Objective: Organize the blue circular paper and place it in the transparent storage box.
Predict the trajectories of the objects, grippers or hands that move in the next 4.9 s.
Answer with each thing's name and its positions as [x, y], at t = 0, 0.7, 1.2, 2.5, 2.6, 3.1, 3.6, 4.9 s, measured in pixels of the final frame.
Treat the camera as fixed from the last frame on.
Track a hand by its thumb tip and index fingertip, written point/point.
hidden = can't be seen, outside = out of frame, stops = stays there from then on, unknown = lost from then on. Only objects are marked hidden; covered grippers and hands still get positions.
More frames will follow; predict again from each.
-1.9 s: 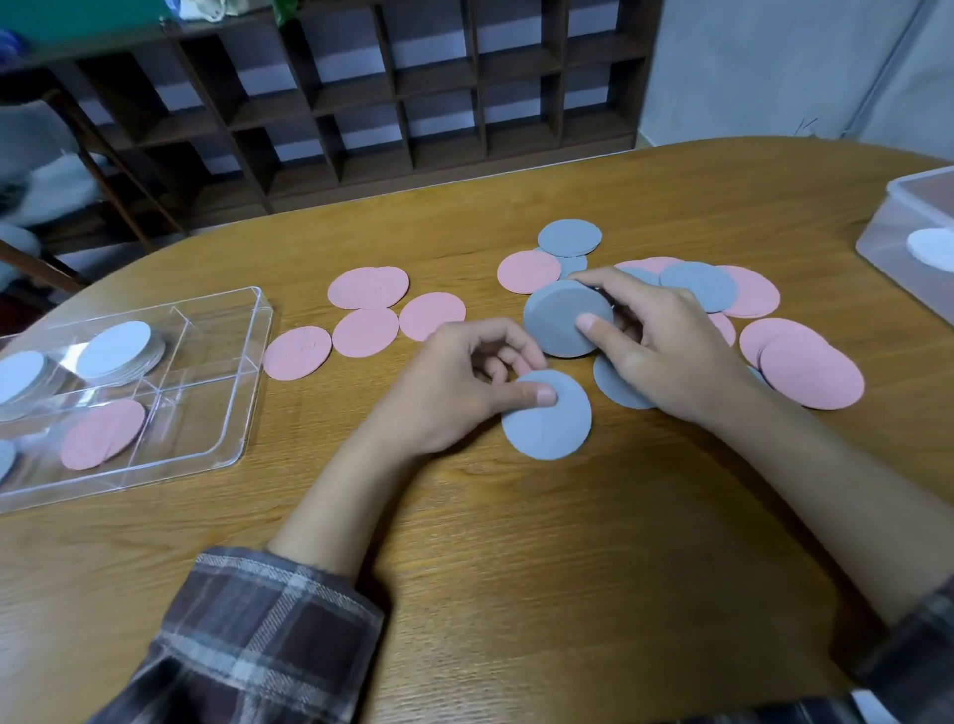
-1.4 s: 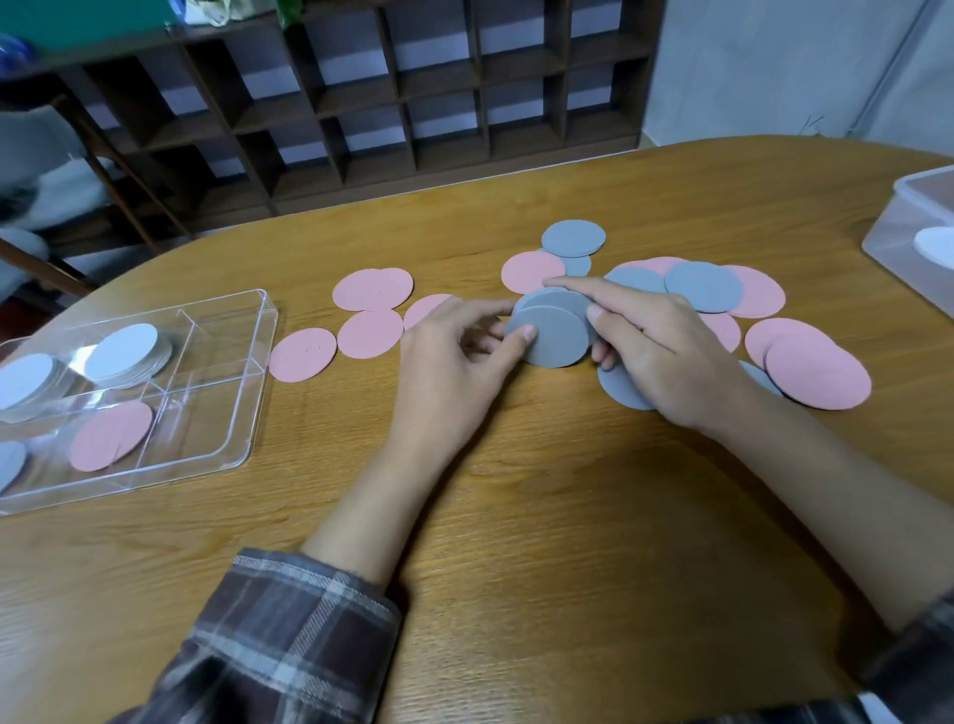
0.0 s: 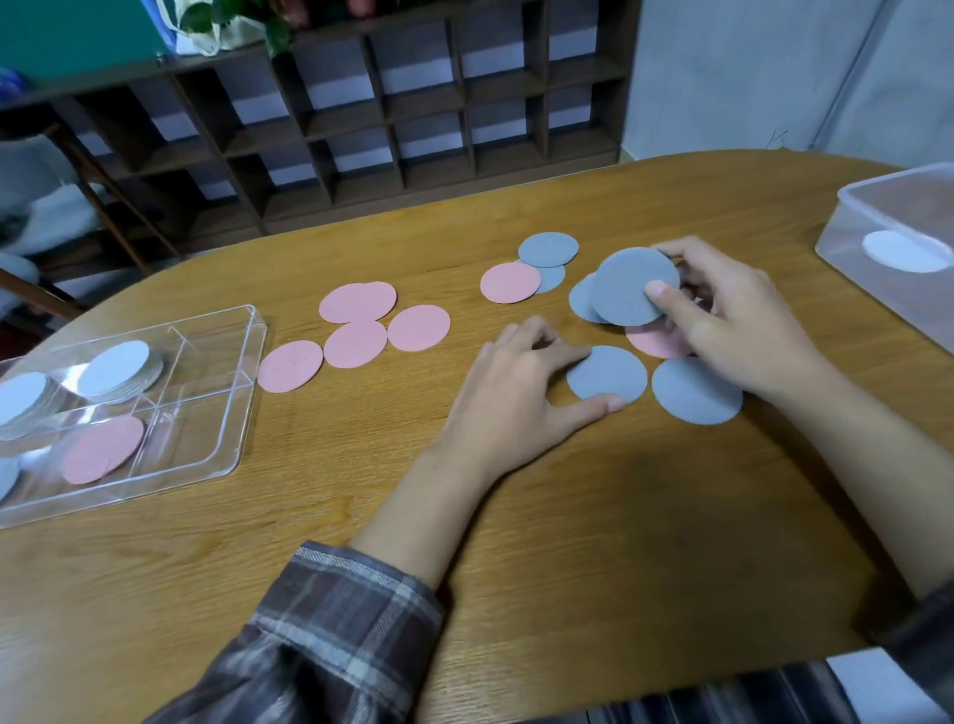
stack of blue paper circles: [635, 287] [677, 280] [644, 288] [688, 272] [685, 276] [678, 281] [653, 303] [683, 278]
blue paper circle: [607, 376] [633, 323] [643, 299] hidden hidden hidden hidden hidden
blue paper circle: [696, 388] [696, 388] [696, 388] [705, 382] [712, 371] [667, 320] [658, 310] hidden
blue paper circle: [590, 299] [590, 299] [590, 299] [590, 299] [590, 299] [590, 299] [590, 299] [628, 304]
left hand: [618, 396]/[589, 348] [597, 326]/[596, 319] [612, 305]/[613, 269] [709, 415]/[681, 355] [710, 390]/[682, 363] [623, 322]/[623, 323] [620, 316]/[607, 298] [594, 305]/[599, 287]
right hand: [653, 283]/[639, 263] [699, 281]/[680, 245] [695, 279]/[652, 240] [713, 270]/[694, 239] [707, 275]/[689, 246] [700, 279]/[672, 262] [666, 303]/[650, 253] [705, 276]/[679, 253]

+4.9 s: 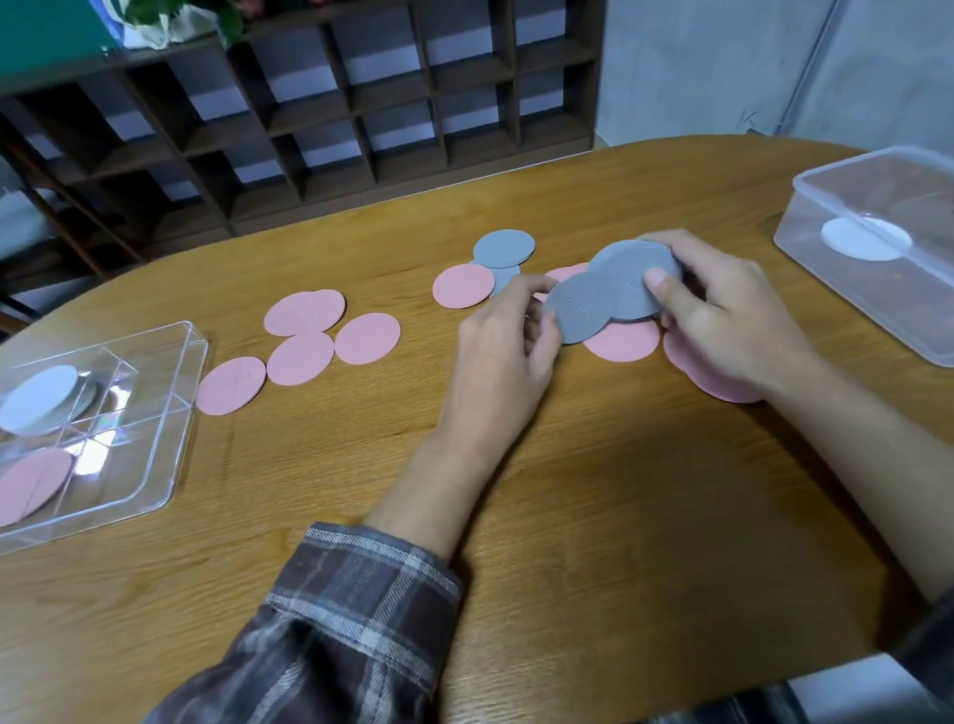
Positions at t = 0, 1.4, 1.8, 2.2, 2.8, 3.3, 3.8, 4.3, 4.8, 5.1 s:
stack of blue paper circles: [635, 278] [681, 240] [642, 262] [620, 277] [601, 291] [611, 290] [613, 290] [613, 289] [609, 288] [586, 297]
blue paper circle: hidden [629, 291] [608, 306] [588, 306] [604, 300] hidden hidden hidden hidden hidden
blue paper circle: [505, 276] [505, 276] [505, 276] [505, 276] [505, 276] [507, 277] [479, 297] [496, 303] [563, 318] [581, 310]
left hand: [542, 310]/[548, 291] [624, 332]/[610, 283] [602, 310]/[585, 321] [554, 284]/[558, 290] [581, 295]/[562, 279] [527, 292]/[502, 274] [498, 304]/[478, 299] [486, 299]/[476, 320] [532, 296]/[530, 301] [556, 309]/[549, 275]
right hand: [656, 275]/[630, 251] [695, 246]/[691, 221] [659, 266]/[649, 232] [647, 280]/[621, 229] [616, 303]/[611, 231] [626, 301]/[610, 267] [626, 301]/[611, 269] [626, 300]/[608, 267] [621, 300]/[600, 272] [622, 292]/[583, 257]

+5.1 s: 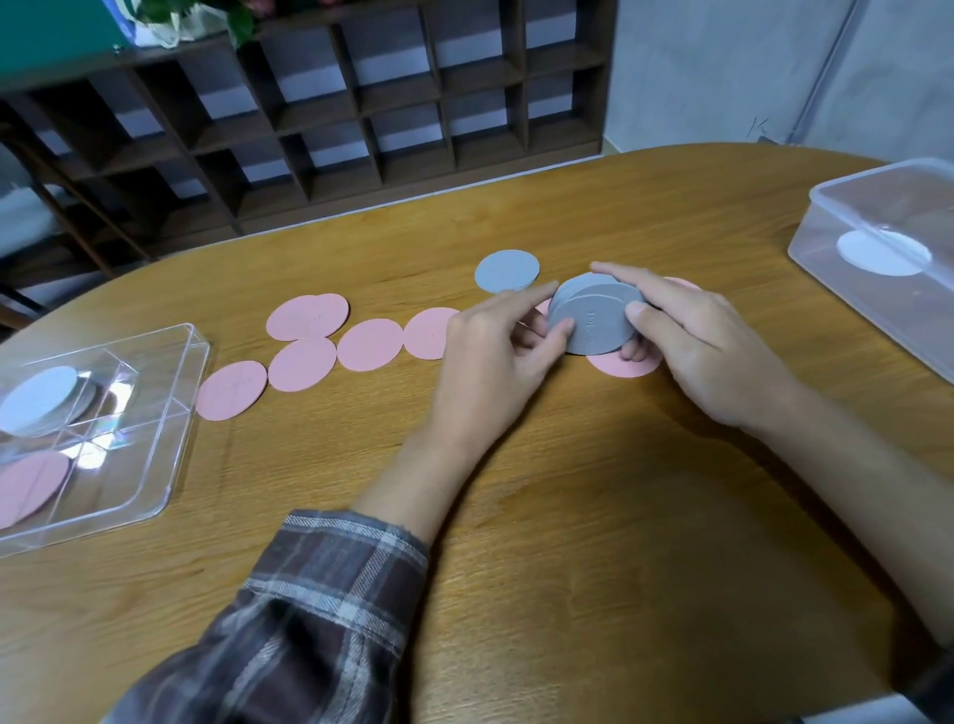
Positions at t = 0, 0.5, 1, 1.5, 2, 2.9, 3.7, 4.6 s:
stack of blue paper circles: [595, 309] [603, 309] [619, 297] [622, 299] [604, 305] [604, 314] [609, 310] [573, 320]
blue paper circle: [507, 270] [507, 270] [502, 285] [529, 308] [589, 327] hidden hidden hidden
blue paper circle: hidden hidden hidden [502, 283] [502, 283] [497, 289] [502, 294] [570, 333]
left hand: [564, 321]/[557, 286] [533, 286]/[524, 286] [511, 304]/[492, 282] [495, 292]/[486, 307] [558, 325]/[554, 287] [512, 313]/[493, 280] [478, 292]/[471, 299] [552, 337]/[540, 283]
right hand: [633, 305]/[593, 268] [621, 312]/[602, 271] [634, 303]/[623, 275] [640, 302]/[625, 253] [634, 306]/[600, 272] [617, 320]/[606, 293] [623, 316]/[611, 286] [596, 331]/[578, 286]

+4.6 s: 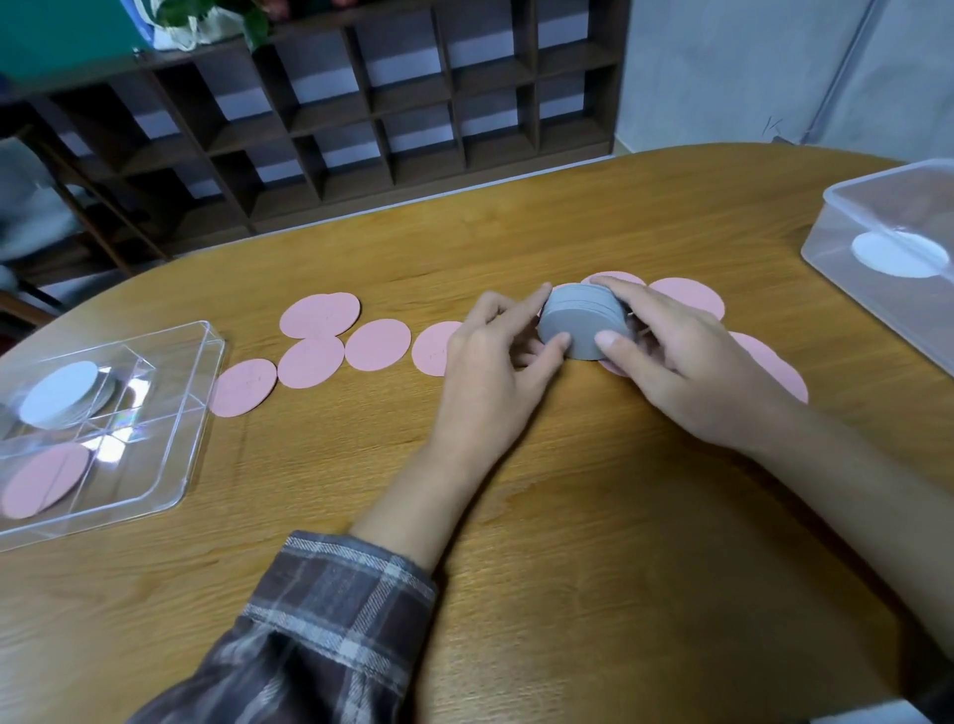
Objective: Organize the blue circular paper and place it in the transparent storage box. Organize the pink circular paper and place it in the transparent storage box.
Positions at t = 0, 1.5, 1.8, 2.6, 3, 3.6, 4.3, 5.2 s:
stack of blue paper circles: [583, 319] [435, 423] [248, 455] outside outside outside stops
left hand: [562, 336]/[550, 283] [418, 447]/[395, 410] [234, 482]/[196, 451] outside outside outside [45, 415]/[61, 398] [357, 377]/[339, 366]
right hand: [606, 331]/[588, 286] [466, 435]/[453, 391] [295, 456]/[277, 411] outside outside outside [119, 411]/[100, 388] [395, 371]/[391, 348]

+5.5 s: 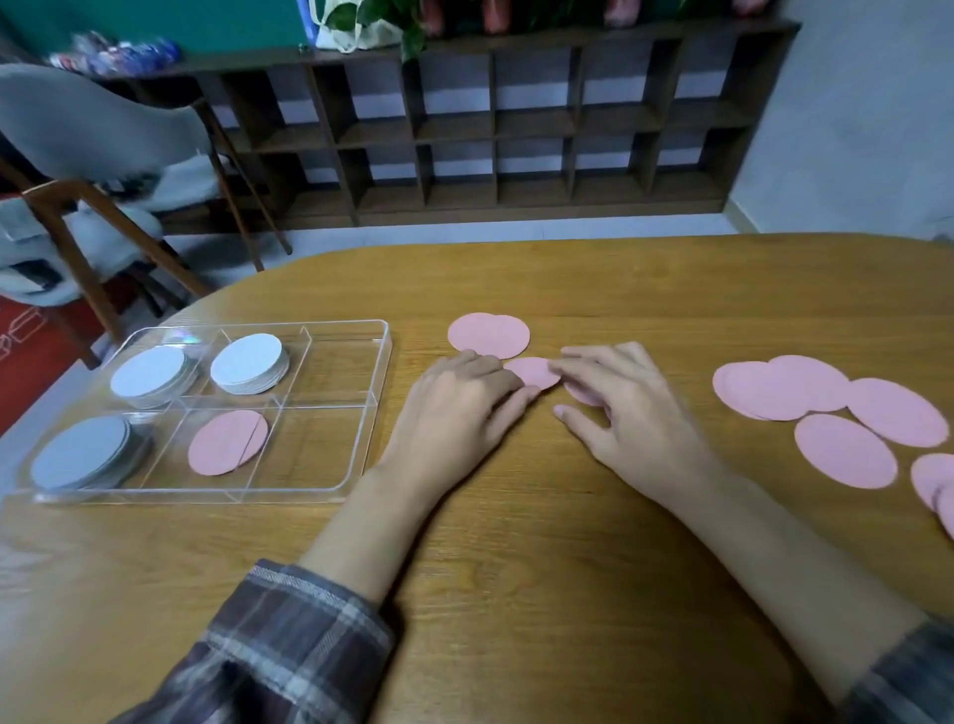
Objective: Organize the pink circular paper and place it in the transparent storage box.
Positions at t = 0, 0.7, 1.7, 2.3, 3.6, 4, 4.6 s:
pink paper circle: [529, 373] [576, 384] [588, 392] [607, 383] [601, 387] [598, 390] [583, 400]
pink paper circle: [477, 333] [477, 333] [477, 333] [498, 361] hidden hidden hidden
pink paper circle: [508, 336] [508, 336] [508, 336] [526, 366] [512, 379] [534, 397] [580, 403]
left hand: [531, 385]/[514, 396] [504, 397]/[488, 382] [542, 367]/[526, 365] [532, 379]/[515, 369] [528, 382]/[513, 378] [521, 358]/[522, 376] [565, 388]/[549, 398]
right hand: [561, 411]/[556, 369] [596, 387]/[584, 373] [607, 389]/[593, 378] [627, 378]/[615, 369] [625, 379]/[611, 377] [622, 382]/[600, 370] [597, 398]/[582, 385]

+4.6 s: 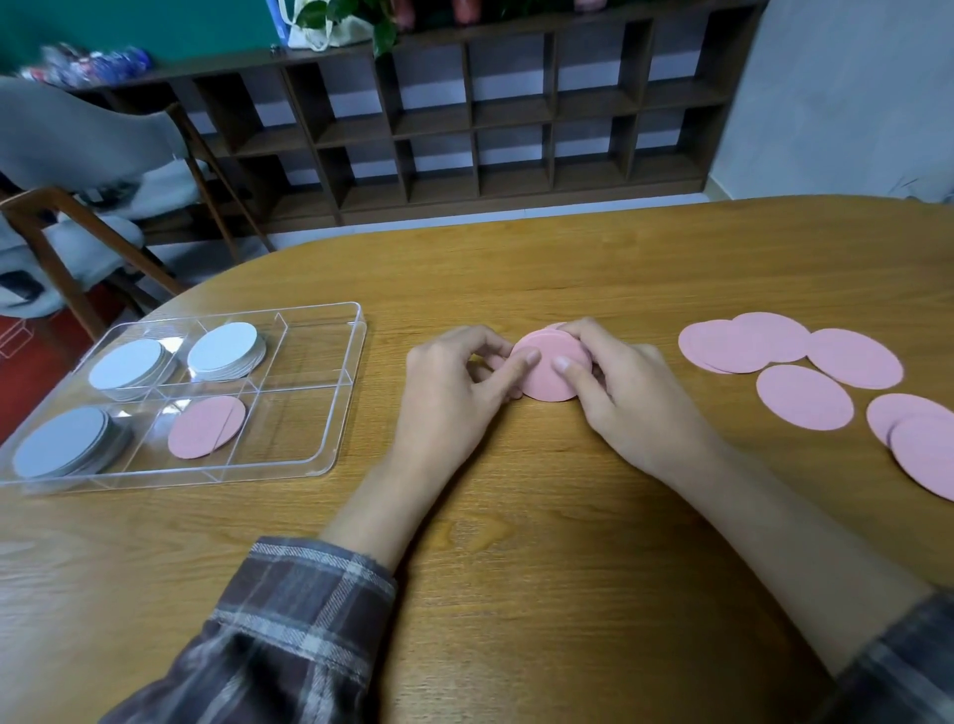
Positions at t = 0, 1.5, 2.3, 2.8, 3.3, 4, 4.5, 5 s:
pink paper circle: hidden [565, 347] [564, 360] [572, 375] [590, 360] [617, 368] hidden hidden
pink paper circle: [550, 364] [621, 359] [634, 356] [640, 354] [652, 340] [618, 360] [615, 365] [624, 366]
left hand: [529, 351]/[516, 363] [585, 359]/[577, 339] [578, 362]/[563, 343] [561, 347]/[549, 365] [594, 361]/[576, 376] [591, 361]/[597, 336] [593, 359]/[594, 347] [607, 363]/[588, 343]
right hand: [561, 359]/[547, 348] [646, 340]/[615, 338] [648, 349]/[637, 347] [656, 348]/[641, 335] [670, 334]/[656, 325] [644, 342]/[611, 351] [627, 366]/[622, 358] [635, 367]/[621, 332]

